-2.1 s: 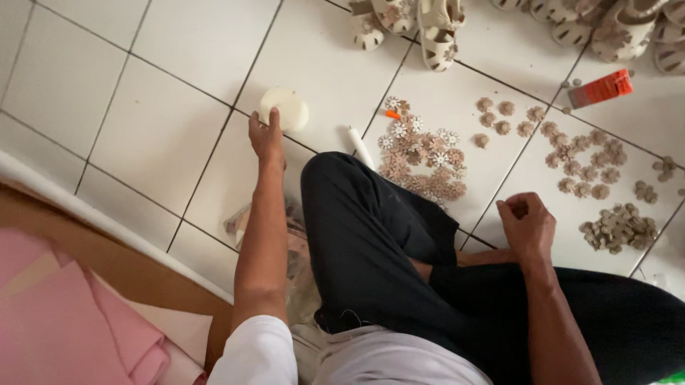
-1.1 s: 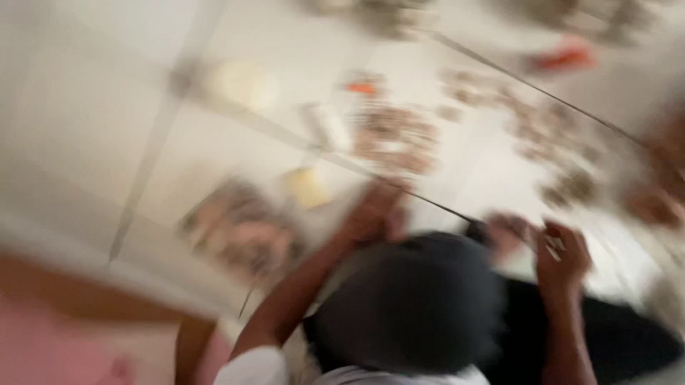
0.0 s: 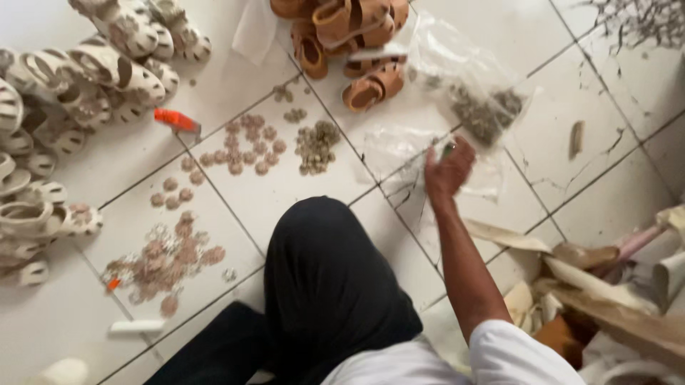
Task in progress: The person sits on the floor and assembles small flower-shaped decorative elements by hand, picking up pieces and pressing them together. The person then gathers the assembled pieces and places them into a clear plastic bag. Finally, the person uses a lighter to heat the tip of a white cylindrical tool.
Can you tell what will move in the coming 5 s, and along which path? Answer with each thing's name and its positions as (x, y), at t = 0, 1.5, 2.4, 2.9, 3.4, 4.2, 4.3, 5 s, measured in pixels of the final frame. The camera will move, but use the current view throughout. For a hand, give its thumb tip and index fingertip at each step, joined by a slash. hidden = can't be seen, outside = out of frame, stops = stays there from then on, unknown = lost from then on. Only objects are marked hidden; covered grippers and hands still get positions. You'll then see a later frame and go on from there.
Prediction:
clear plastic bag: (428, 163) (195, 215) (167, 367) outside outside (133, 335) (157, 320) (130, 278)
bunch of pink and white flower cutouts: (163, 264) (163, 264) (163, 264) (155, 261) (151, 257) (225, 363) (249, 342) (175, 287)
left hand: (263, 293)/(254, 275) (123, 317)/(121, 302) outside outside outside (151, 374)/(120, 370) (184, 356)/(150, 350) (167, 303)/(153, 297)
right hand: (424, 144)/(449, 132) (200, 255)/(189, 246) (209, 272)/(205, 252) (192, 260)/(172, 234) (173, 291)/(134, 259) (202, 339)/(211, 343) (217, 319)/(228, 330) (182, 244)/(183, 255)

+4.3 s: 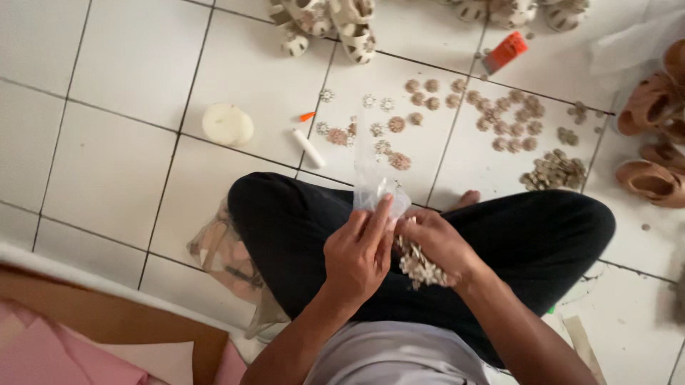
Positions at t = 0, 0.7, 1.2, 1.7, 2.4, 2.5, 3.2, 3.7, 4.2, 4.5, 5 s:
clear plastic bag: (375, 176) (350, 124) (332, 125) (336, 113) (339, 76) (338, 82) (324, 79) (306, 86) (235, 160) (206, 195) (204, 192)
bunch of pink and white flower cutouts: (420, 262) (372, 165) (369, 164) (360, 153) (338, 91) (338, 99) (301, 94) (288, 129) (234, 156) hidden hidden
left hand: (386, 224)/(385, 197) (367, 169)/(366, 156) (366, 174)/(362, 159) (358, 153)/(360, 141) (326, 95)/(320, 80) (321, 90)/(312, 73) (315, 88)/(309, 68) (281, 81)/(260, 60) (190, 142)/(176, 121) (158, 183)/(148, 173) (157, 196)/(145, 182)
right hand: (394, 218)/(386, 232) (389, 139)/(378, 145) (374, 151)/(362, 157) (370, 137)/(359, 140) (335, 73)/(347, 84) (334, 66)/(343, 77) (322, 64)/(320, 43) (324, 90)/(326, 83) (395, 184)/(410, 146) (387, 148)/(389, 124) (339, 143)/(332, 119)

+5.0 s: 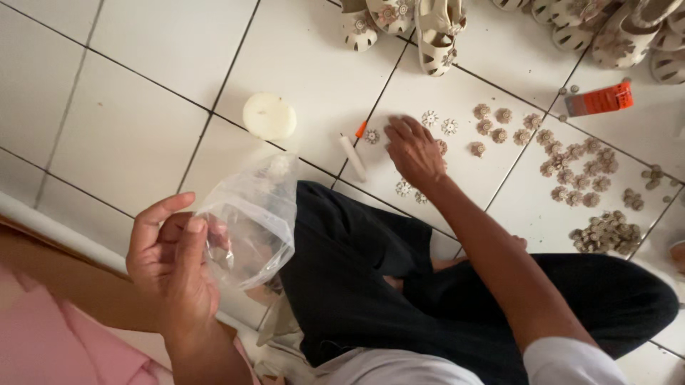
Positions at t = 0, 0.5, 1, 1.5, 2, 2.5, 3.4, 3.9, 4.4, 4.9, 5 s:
clear plastic bag: (250, 219) (262, 223) (277, 220) (368, 231) (463, 227) (454, 203) (389, 208) (465, 231) (444, 214) (415, 216) (410, 213)
bunch of pink and white flower cutouts: hidden hidden hidden hidden (455, 207) (447, 207) (381, 202) (467, 242) (443, 214) (398, 211) (400, 207)
left hand: (199, 220)/(187, 200) (213, 220)/(203, 201) (230, 214)/(223, 193) (345, 201)/(342, 183) (452, 184)/(453, 181) (429, 180)/(431, 174) (342, 187)/(341, 176) (442, 200)/(442, 193) (427, 187)/(427, 181) (376, 190)/(377, 178) (367, 186)/(368, 175)
right hand: (382, 153)/(379, 125) (387, 166)/(405, 125) (409, 201)/(396, 176) (450, 195)/(448, 179) (458, 213)/(457, 189) (485, 192)/(480, 170) (437, 198)/(434, 194) (490, 240)/(489, 219) (470, 226)/(471, 204) (430, 205)/(431, 198) (430, 204)/(432, 199)

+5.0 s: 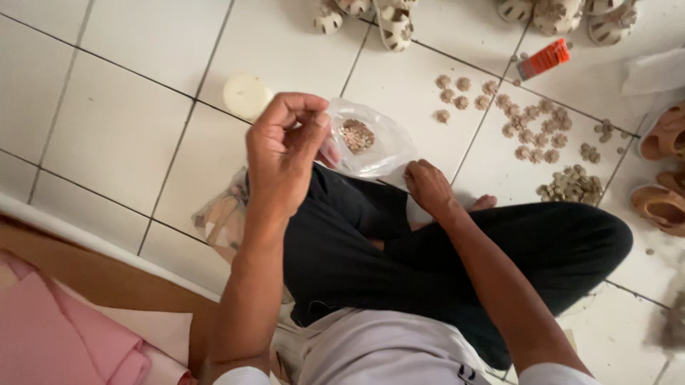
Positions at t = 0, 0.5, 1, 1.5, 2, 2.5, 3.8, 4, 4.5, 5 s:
clear plastic bag: (366, 139) (414, 163) (421, 178) (417, 179) (417, 180) (384, 147) (205, 152) (219, 153) (228, 138) (219, 157)
bunch of pink and white flower cutouts: (356, 135) (384, 157) (402, 170) hidden hidden hidden (206, 152) (221, 154) (216, 153) (199, 179)
thin white candle stick: (325, 125) (325, 125) (325, 125) (325, 125) (325, 125) (325, 125) (325, 125) (325, 125) (364, 144) (486, 209)
left hand: (325, 115)/(326, 107) (379, 134)/(380, 130) (400, 146)/(401, 142) (403, 149)/(405, 144) (401, 152)/(402, 148) (359, 118)/(365, 112) (238, 173)/(200, 166) (262, 190)/(217, 181) (238, 159)/(231, 150) (211, 161)/(204, 164)
right hand: (407, 176)/(408, 171) (445, 152)/(448, 140) (432, 165)/(419, 148) (425, 178)/(421, 159) (427, 179)/(421, 164) (414, 167)/(410, 157) (580, 209)/(602, 210) (392, 141)/(407, 131) (361, 165)/(372, 161) (428, 218)/(427, 203)

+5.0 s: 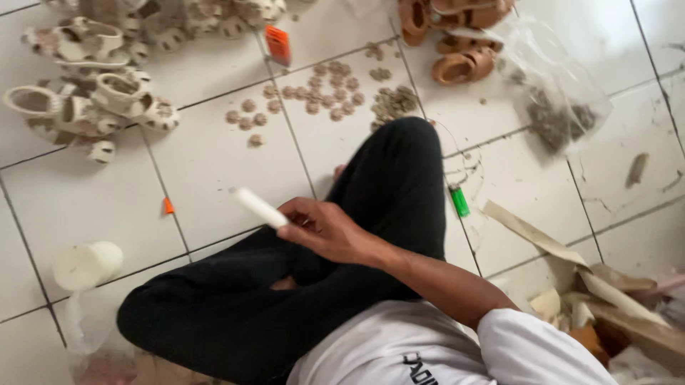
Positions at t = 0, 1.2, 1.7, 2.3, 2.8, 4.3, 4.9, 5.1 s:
thin white candle stick: (263, 209) (167, 301) (165, 329) (195, 228) (186, 112) (168, 118) stops
green lighter: (459, 200) (449, 172) (392, 139) (370, 129) (338, 115) (248, 158) stops
left hand: (90, 345)/(88, 352) (177, 301)/(198, 285) (163, 338)/(173, 316) (194, 254)/(198, 239) (194, 146)/(205, 136) (177, 155)/(175, 143) stops
right hand: (284, 232)/(280, 218) (445, 198)/(453, 190) (390, 143)/(389, 134) (416, 94)/(415, 79) (326, 121)/(316, 108) (248, 153)/(245, 150) stops

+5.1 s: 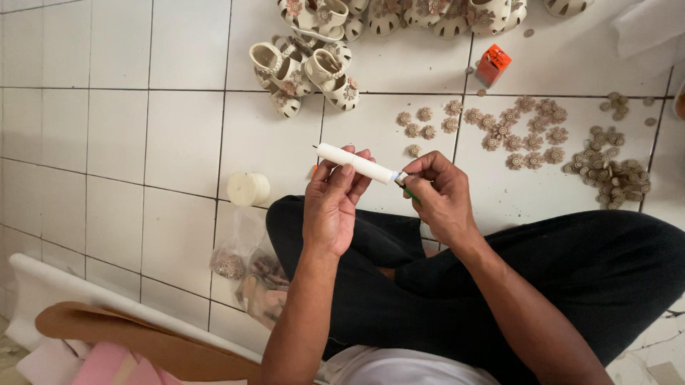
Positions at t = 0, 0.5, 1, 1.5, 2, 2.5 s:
thin white candle stick: (355, 163) (356, 163) (356, 165) (357, 166) (356, 159) (431, 142)
green lighter: (407, 185) (404, 187) (403, 187) (404, 190) (482, 166) (525, 147)
left hand: (345, 166)/(350, 151) (346, 167)/(351, 152) (347, 168)/(352, 153) (348, 169)/(353, 154) (355, 165)/(350, 149) (439, 149)/(437, 132)
right hand: (410, 179)/(407, 174) (407, 180)/(405, 176) (406, 182)/(405, 179) (407, 183)/(405, 179) (480, 169)/(474, 154) (532, 133)/(533, 124)

